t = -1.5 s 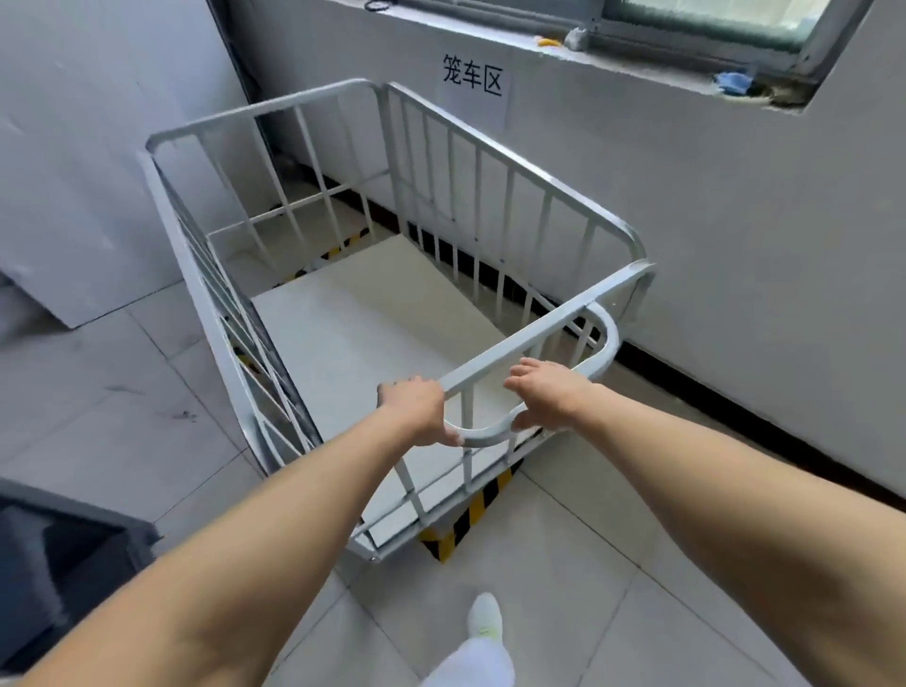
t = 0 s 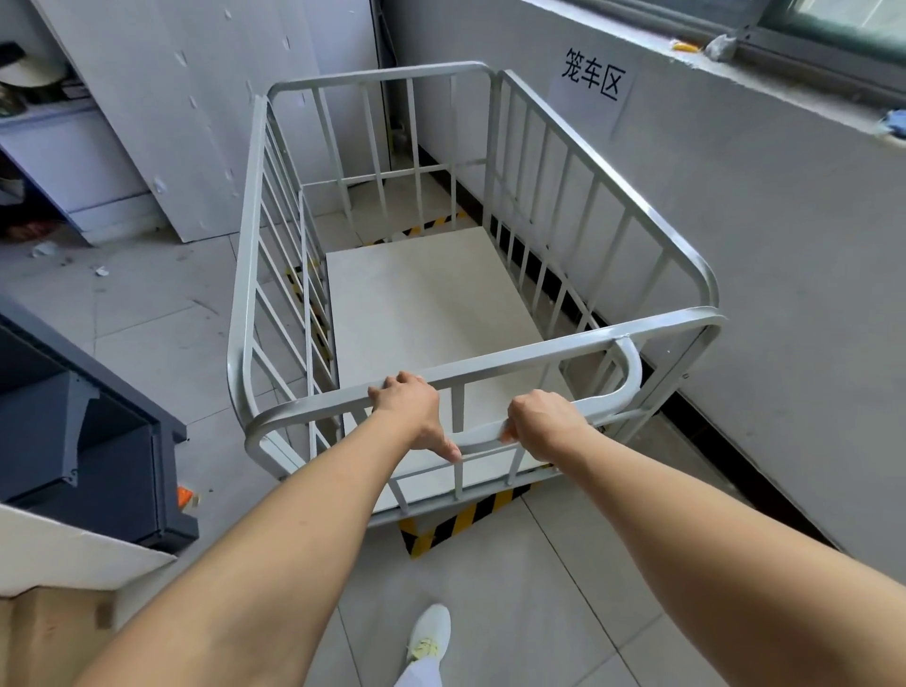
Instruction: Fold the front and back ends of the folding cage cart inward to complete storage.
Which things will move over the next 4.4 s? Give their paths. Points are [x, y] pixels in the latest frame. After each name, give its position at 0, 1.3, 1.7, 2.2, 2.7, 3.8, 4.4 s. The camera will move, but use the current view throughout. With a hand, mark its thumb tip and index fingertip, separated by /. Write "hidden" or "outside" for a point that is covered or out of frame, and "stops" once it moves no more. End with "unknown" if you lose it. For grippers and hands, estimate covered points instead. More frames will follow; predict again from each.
white metal cage cart: [439, 297] [455, 282] [464, 271] [473, 260] [477, 260] [512, 236] [513, 238]
left hand: [460, 455]/[412, 387] [430, 389]/[392, 376] [435, 382]/[392, 389] [439, 382]/[392, 387] [444, 381]/[395, 383] [522, 329]/[470, 339] [491, 332]/[456, 359]
right hand: [518, 425]/[512, 429] [496, 385]/[502, 354] [495, 377]/[511, 359] [506, 375]/[527, 355] [513, 368]/[523, 354] [574, 317]/[588, 303] [587, 307]/[591, 308]

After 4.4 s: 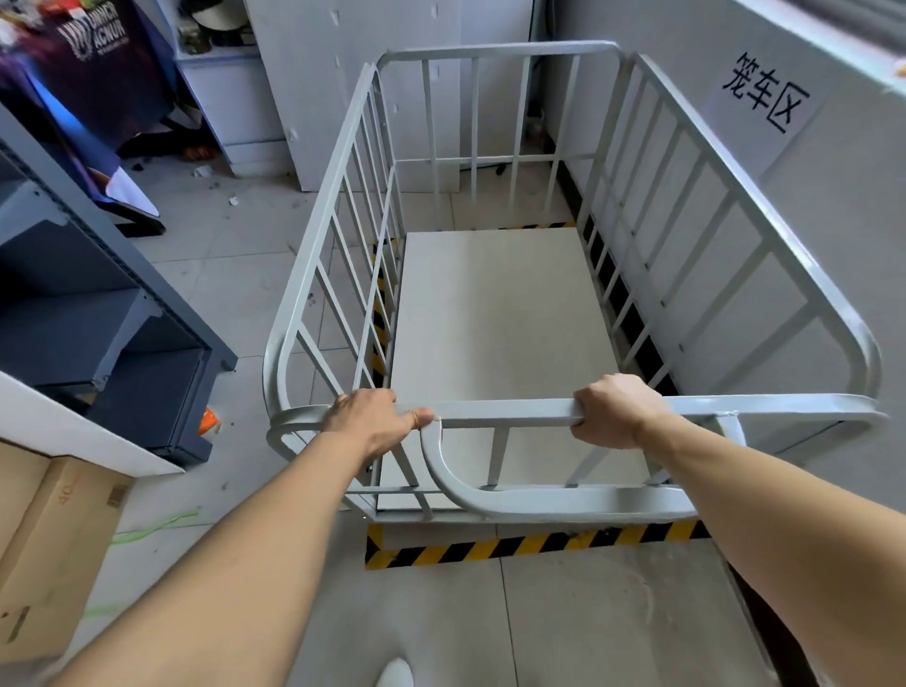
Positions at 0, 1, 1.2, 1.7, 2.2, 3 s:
white metal cage cart: [510, 297] [540, 296] [542, 291] [541, 296] [532, 301] [504, 296]
left hand: [432, 408]/[389, 422] [497, 406]/[452, 412] [507, 398]/[463, 404] [506, 399]/[460, 406] [498, 400]/[458, 403] [484, 389]/[457, 377]
right hand: [583, 414]/[591, 417] [643, 402]/[663, 400] [653, 394]/[671, 390] [648, 394]/[653, 390] [648, 389]/[649, 390] [625, 387]/[622, 377]

